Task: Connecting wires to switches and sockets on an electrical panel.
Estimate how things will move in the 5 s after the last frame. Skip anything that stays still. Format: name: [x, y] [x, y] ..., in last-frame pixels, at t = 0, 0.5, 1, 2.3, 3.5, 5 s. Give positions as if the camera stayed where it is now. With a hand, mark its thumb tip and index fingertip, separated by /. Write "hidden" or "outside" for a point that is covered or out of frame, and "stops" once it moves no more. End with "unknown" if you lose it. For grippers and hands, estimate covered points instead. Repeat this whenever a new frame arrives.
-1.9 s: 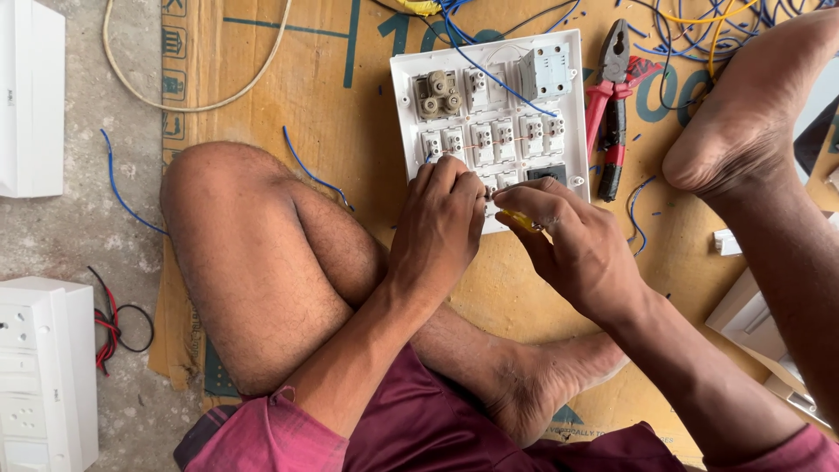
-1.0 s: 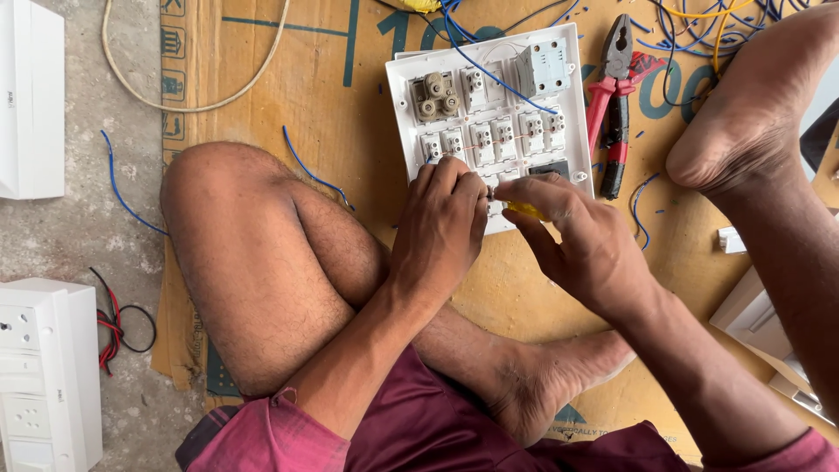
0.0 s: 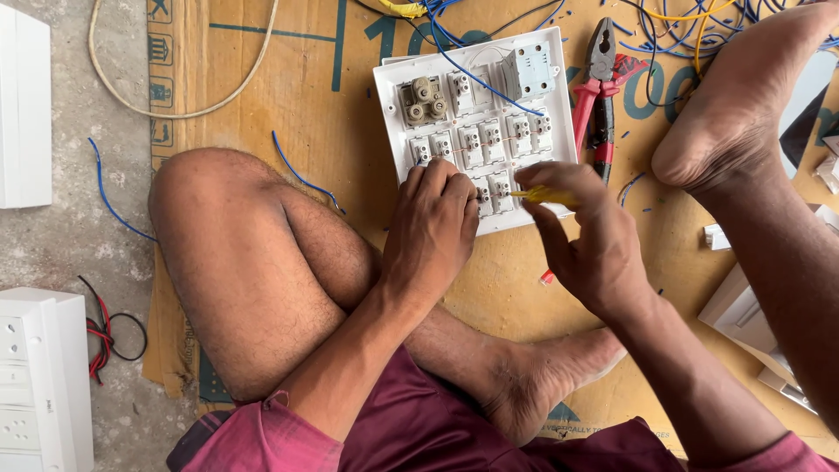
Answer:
white open switchboard panel: [476, 132] [480, 134] [515, 116] [529, 109] [506, 111] [530, 110]
yellow tester screwdriver: [545, 195] [543, 208] [624, 179] hidden [605, 266] [605, 266]
short blue wire offcut: [627, 189] [627, 189] [627, 189] [627, 189] [627, 189] [634, 212]
left hand: [476, 205]/[467, 196] [475, 204]/[468, 196] [437, 202]/[452, 175] [450, 167]/[450, 158] [408, 149]/[368, 118] [382, 112]/[370, 112]
right hand: [531, 203]/[548, 170] [522, 214]/[534, 196] [585, 193]/[609, 141] [472, 181]/[485, 172] [565, 147]/[582, 119] [619, 206]/[622, 201]

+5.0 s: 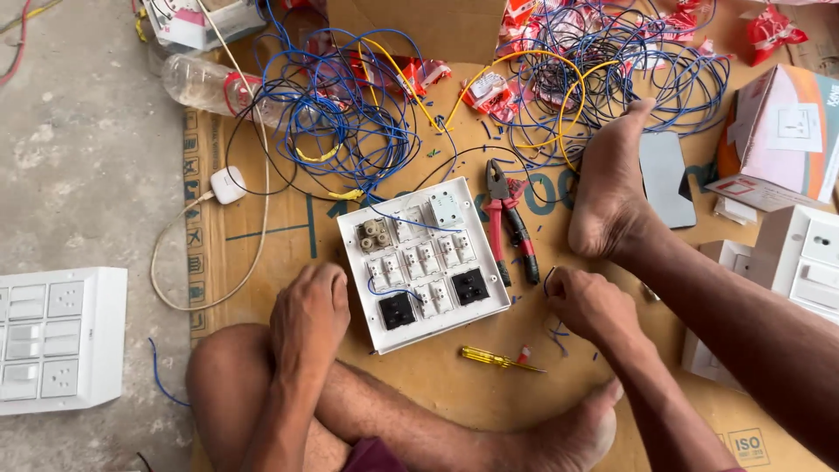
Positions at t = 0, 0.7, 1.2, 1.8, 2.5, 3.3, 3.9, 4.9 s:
red and black handled pliers: [505, 214] [505, 214] [505, 214] [505, 214] [493, 211] [490, 324] [459, 354] [464, 355]
long blue wire: [409, 222] [361, 189] [364, 258] [336, 303] [336, 294] [348, 281] [350, 285] [340, 283]
left hand: [344, 274]/[337, 276] [339, 168]/[347, 172] [447, 315]/[444, 309] [432, 360]/[430, 352] [429, 339]/[424, 341] [419, 322]/[414, 326] [429, 323]/[423, 327] [425, 341]/[429, 333]
right hand: [555, 296]/[558, 292] [537, 264]/[542, 256] [487, 280]/[475, 275] [447, 354]/[446, 339] [481, 248]/[518, 215] [485, 395]/[474, 325] [478, 420]/[460, 343] [486, 425]/[465, 369]

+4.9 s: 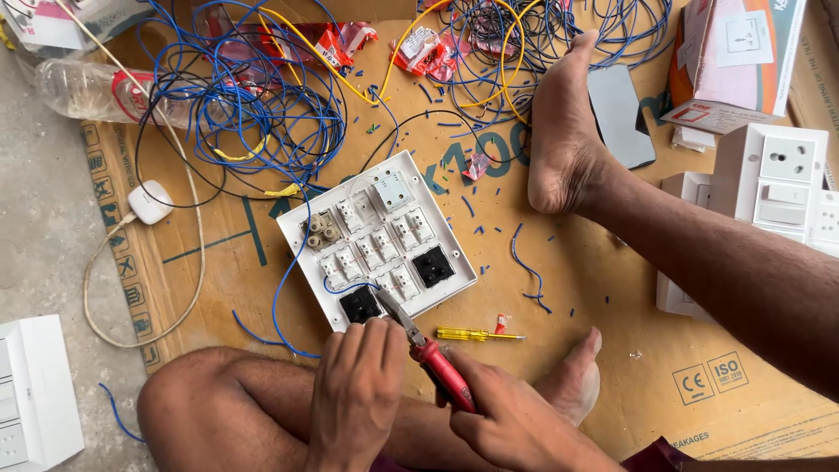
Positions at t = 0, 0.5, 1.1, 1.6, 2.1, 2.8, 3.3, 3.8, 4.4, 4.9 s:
red and black handled pliers: [427, 354] [425, 343] [439, 353] [434, 330] [450, 302] [493, 227] stops
long blue wire: [277, 299] [318, 311] [338, 284] [343, 261] [341, 275] [355, 265] [414, 263] [432, 258] [436, 248] [426, 252]
left hand: [387, 341]/[390, 332] [367, 325]/[366, 324] [385, 370]/[389, 378] [430, 333]/[382, 355] [416, 334]/[369, 372] [387, 356]/[394, 334] [352, 388]/[346, 371] [342, 379]/[355, 390] [353, 398]/[322, 394] [381, 380]/[377, 398]
right hand: [467, 417]/[438, 360] [462, 386]/[436, 342] [468, 352]/[433, 307] [434, 355]/[437, 337] [443, 321]/[443, 309] [432, 358]/[405, 295] [400, 379]/[384, 354] [398, 369]/[375, 350] [405, 358]/[385, 338] [404, 353]/[395, 341]

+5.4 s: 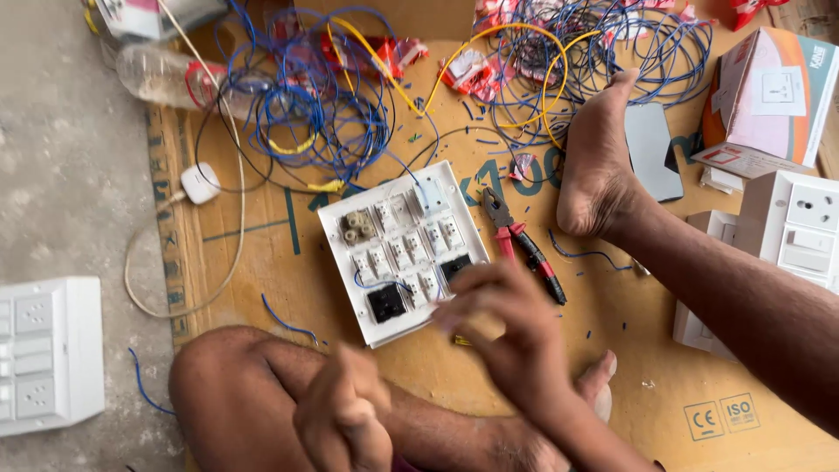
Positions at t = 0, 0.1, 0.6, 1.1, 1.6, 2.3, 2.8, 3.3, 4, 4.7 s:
yellow tester screwdriver: [465, 341] [465, 341] [470, 335] [463, 272] [441, 283] [427, 287] [425, 286] [426, 281] [424, 281] [432, 274]
long blue wire: [430, 229] [417, 237] [364, 214] [340, 270] [337, 273] [333, 278] [336, 275] [339, 275] [343, 273] [341, 266]
left hand: [388, 362]/[385, 380] [407, 338]/[394, 318] [405, 267]/[409, 246] [405, 290]/[420, 262] [405, 292]/[420, 263] [403, 297]/[422, 274] [415, 306]/[414, 308] [420, 307]/[420, 304] [422, 304]/[423, 305] [420, 300]/[426, 295]
right hand: [437, 323]/[443, 314] [470, 305]/[468, 296] [481, 354]/[480, 320] [501, 279]/[511, 249] [484, 284]/[486, 260] [484, 286]/[475, 264] [482, 283]/[478, 267] [484, 282]/[473, 261] stops

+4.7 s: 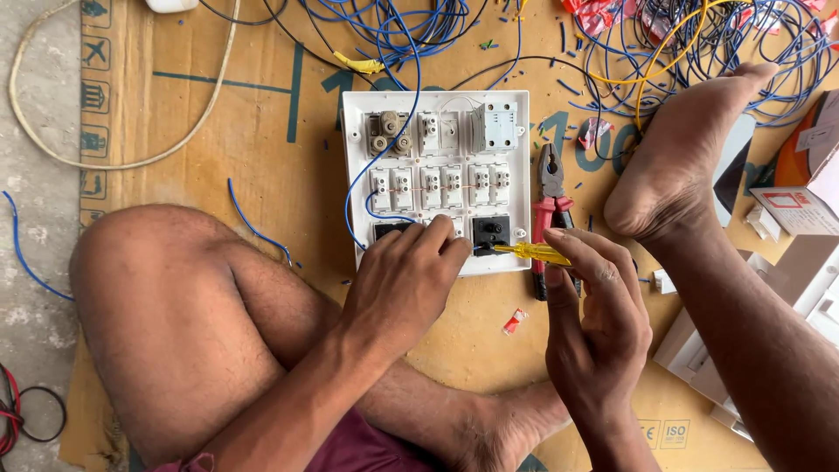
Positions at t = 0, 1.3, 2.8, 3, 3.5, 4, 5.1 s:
white open switchboard panel: [438, 184] [427, 190] [429, 189] [429, 189] [427, 189] [428, 191] [423, 207]
yellow tester screwdriver: [535, 252] [538, 248] [514, 253] [520, 249] [530, 257] [533, 265] [558, 239]
long blue wire: [351, 190] [348, 192] [348, 193] [348, 193] [348, 192] [347, 193] [346, 207]
left hand: [440, 260]/[450, 257] [449, 260]/[451, 260] [462, 249]/[451, 256] [460, 248]/[449, 257] [462, 249]/[452, 251] [463, 250]/[454, 251] [461, 261]/[456, 259]
right hand: [552, 271]/[553, 234] [540, 274]/[538, 231] [527, 271]/[527, 232] [510, 274]/[522, 230] [504, 263]/[523, 242] [503, 259]/[539, 241] [507, 244]/[554, 222]

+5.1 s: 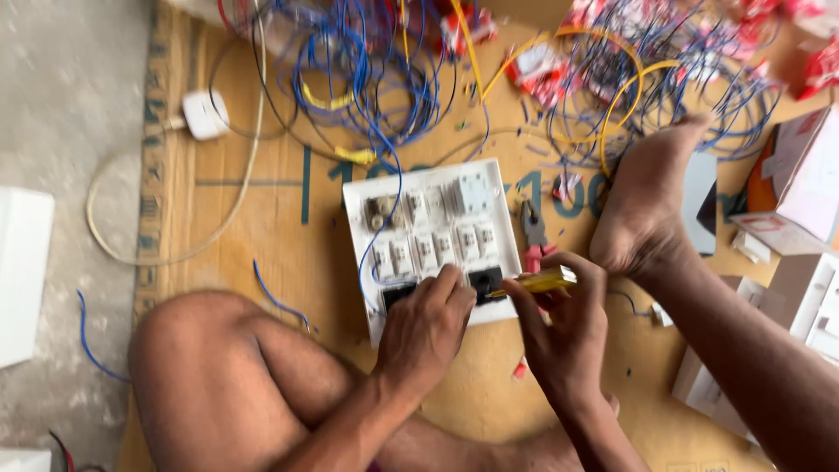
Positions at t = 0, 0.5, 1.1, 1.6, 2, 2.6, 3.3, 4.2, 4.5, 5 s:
white open switchboard panel: [433, 250] [451, 217] stops
yellow tester screwdriver: [537, 282] [567, 361] [567, 361] [567, 361] [567, 361] [567, 361] hidden hidden hidden hidden
red and black handled pliers: [536, 249] [536, 249] [574, 249] [468, 341] [466, 317] [476, 320] [479, 320] [474, 317] stops
long blue wire: [363, 256] [374, 218] [378, 218] [388, 214] [392, 208] [396, 210] [402, 207] [400, 210] [393, 206] [392, 215]
left hand: [470, 299]/[465, 297] [445, 275]/[456, 253] [437, 264]/[440, 243] [452, 265]/[449, 239] [462, 277]/[457, 248] [460, 279]/[450, 252] [469, 277]/[451, 279] [466, 274]/[448, 285] [452, 280]/[449, 283] [456, 278]/[454, 278]
right hand: [510, 282]/[550, 259] [526, 331]/[533, 314] [570, 284]/[574, 263] [466, 402]/[461, 351] [461, 375]/[461, 321] [478, 372]/[472, 317] [468, 350]/[462, 349] [467, 349]/[463, 334] [465, 349]/[461, 338] [459, 354]/[454, 326]

